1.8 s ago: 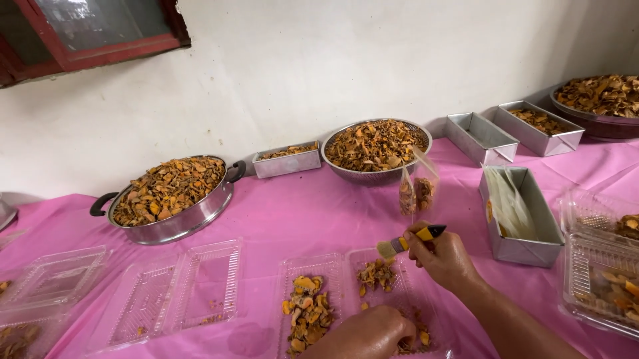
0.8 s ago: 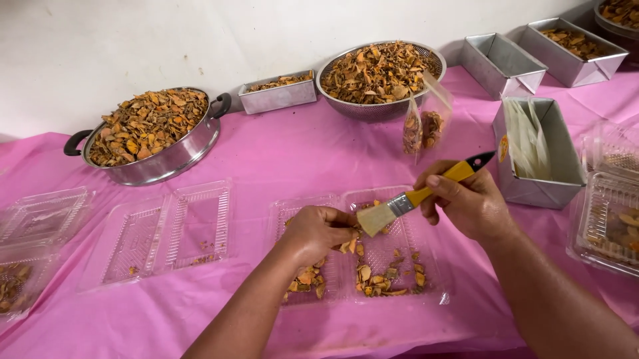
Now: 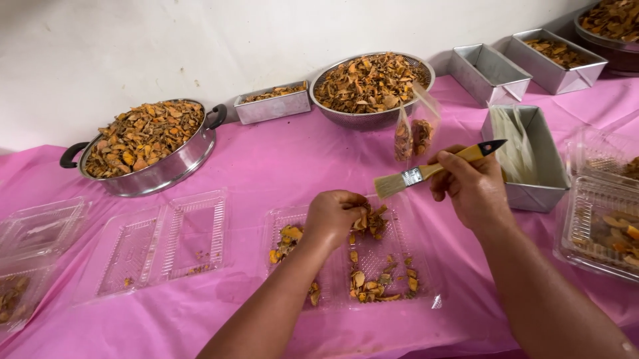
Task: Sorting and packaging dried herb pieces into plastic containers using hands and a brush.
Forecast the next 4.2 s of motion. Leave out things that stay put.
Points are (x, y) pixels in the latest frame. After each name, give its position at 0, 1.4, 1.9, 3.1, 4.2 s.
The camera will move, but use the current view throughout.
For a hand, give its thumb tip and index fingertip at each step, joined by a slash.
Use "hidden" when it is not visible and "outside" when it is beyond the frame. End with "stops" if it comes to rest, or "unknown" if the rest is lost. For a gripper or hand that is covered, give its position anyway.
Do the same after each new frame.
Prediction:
yellow-handled paintbrush: (439, 168) (412, 183) (410, 185) (412, 183) (414, 191)
left hand: (367, 214)/(366, 202) (375, 291)/(407, 297) (339, 286)/(351, 298) (350, 295)/(361, 292) (347, 226)/(345, 215)
right hand: (438, 157)/(434, 159) (407, 180)/(404, 185) (406, 181)/(404, 185) (407, 179)/(405, 184) (412, 184)/(406, 187)

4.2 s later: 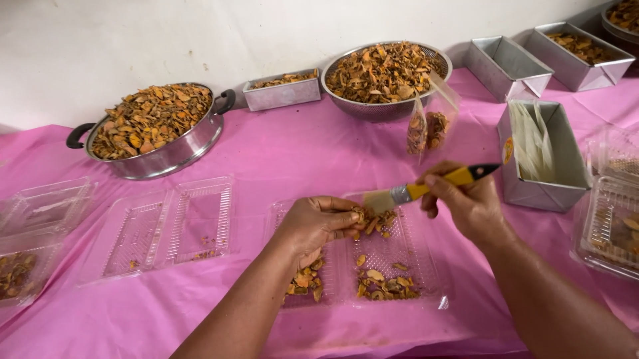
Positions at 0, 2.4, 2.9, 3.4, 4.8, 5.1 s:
yellow-handled paintbrush: (429, 186) (460, 246) (460, 246) (460, 246) (431, 148) (414, 169)
left hand: (357, 219)/(355, 208) (398, 335)/(395, 314) (406, 335)/(396, 290) (377, 289)/(372, 296) (347, 202)/(346, 198) (352, 200)/(350, 198)

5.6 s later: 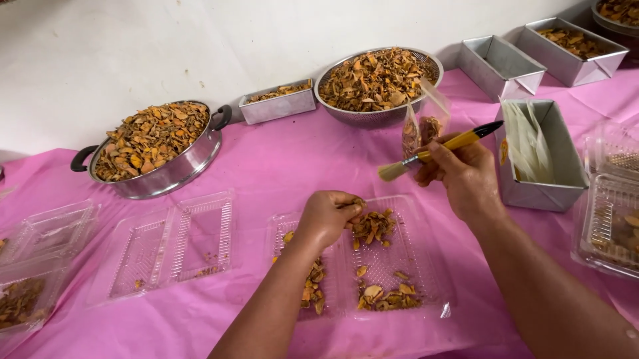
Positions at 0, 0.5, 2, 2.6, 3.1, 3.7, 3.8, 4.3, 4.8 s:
yellow-handled paintbrush: (440, 149) (431, 155) (427, 162) (433, 158) (430, 159) (429, 159) (429, 159) (429, 158) (413, 176)
left hand: (361, 208)/(360, 201) (385, 276)/(410, 273) (359, 211)/(355, 202) (389, 284)/(388, 294) (388, 292)/(422, 290) (386, 300)/(385, 309) (379, 305)/(384, 303) (372, 312)/(379, 307) (357, 222)/(351, 205)
right hand: (431, 146)/(431, 146) (419, 151)/(418, 154) (417, 159)/(413, 158) (419, 154)/(420, 157) (418, 153)/(420, 157) (418, 154)/(418, 157) (418, 153)/(420, 156) (419, 152)/(422, 155) (410, 171)/(405, 172)

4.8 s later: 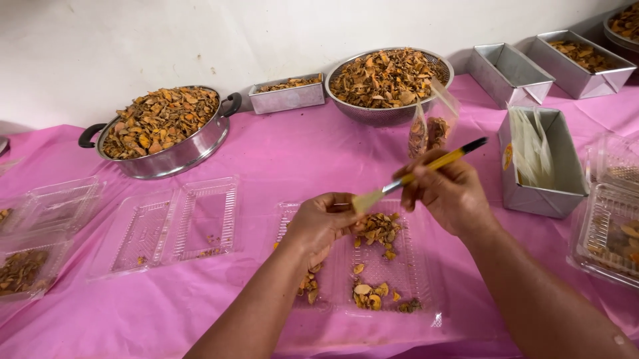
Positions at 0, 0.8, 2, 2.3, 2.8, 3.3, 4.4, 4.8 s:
yellow-handled paintbrush: (420, 173) (401, 180) (402, 175) (402, 176) (434, 165) (421, 171) (441, 157) (430, 161)
dried herb piece: hidden hidden hidden hidden (390, 231) (373, 217) (366, 202) hidden
left hand: (361, 216)/(355, 200) (372, 215)/(387, 203) (392, 271)/(393, 276) (375, 274)/(405, 279) (383, 237)/(382, 226) (372, 216)/(367, 209) (368, 208)/(370, 196) (380, 238)/(391, 242)
right hand: (416, 169)/(411, 170) (388, 179)/(390, 179) (395, 177)/(395, 177) (396, 176)/(395, 178) (424, 158)/(424, 158) (416, 164)/(411, 168) (431, 149)/(432, 151) (422, 154)/(421, 159)

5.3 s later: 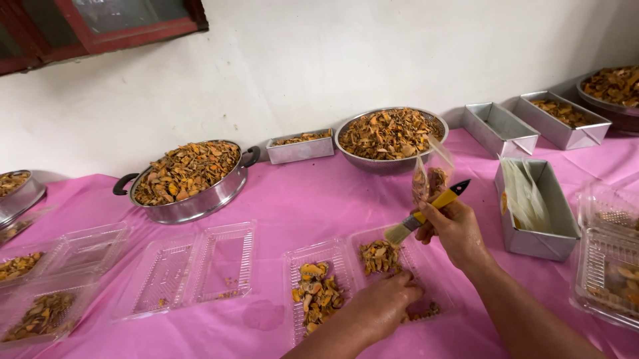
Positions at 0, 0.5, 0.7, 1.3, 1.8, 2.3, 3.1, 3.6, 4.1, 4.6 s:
yellow-handled paintbrush: (427, 211) (426, 212) (435, 207) (422, 218) (425, 213) (414, 220) (413, 223) (411, 225) (437, 208) (419, 226)
dried herb piece: hidden hidden hidden hidden hidden hidden hidden hidden (395, 283) (366, 254)
left hand: (401, 310)/(425, 297) (383, 317)/(390, 320) (403, 296)/(409, 299) (368, 253)/(368, 244) (376, 260)/(385, 260) (406, 291)/(413, 306) (403, 310)/(421, 315) (413, 319)/(423, 321) (387, 288)/(390, 286) (363, 257)/(367, 252)
right hand: (421, 205)/(415, 214) (420, 206)/(414, 215) (429, 201)/(420, 206) (419, 215)/(412, 221) (417, 211)/(418, 209) (405, 219)/(408, 217) (404, 221)/(407, 221) (404, 224)/(407, 224) (424, 203)/(425, 201) (413, 223)/(407, 223)

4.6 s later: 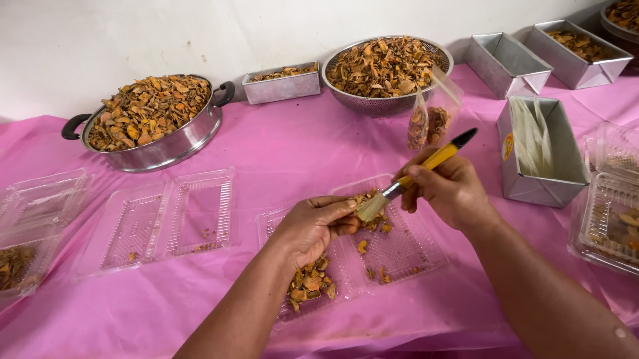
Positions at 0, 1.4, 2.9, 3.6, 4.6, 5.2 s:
yellow-handled paintbrush: (417, 174) (429, 158) (443, 150) (360, 180) (366, 188) (391, 176)
clear plastic clamshell container with herb pieces: (346, 246) (346, 246) (340, 247) (367, 260) (383, 238) (391, 230)
left hand: (352, 208)/(356, 202) (387, 274)/(383, 279) (292, 218)/(293, 216) (309, 269)/(311, 271) (338, 252)/(325, 233) (338, 245)/(337, 229)
right hand: (411, 170)/(404, 170) (418, 152)/(418, 154) (428, 147)/(426, 149) (356, 188)/(352, 184) (358, 202)/(361, 196) (387, 181)/(386, 184)

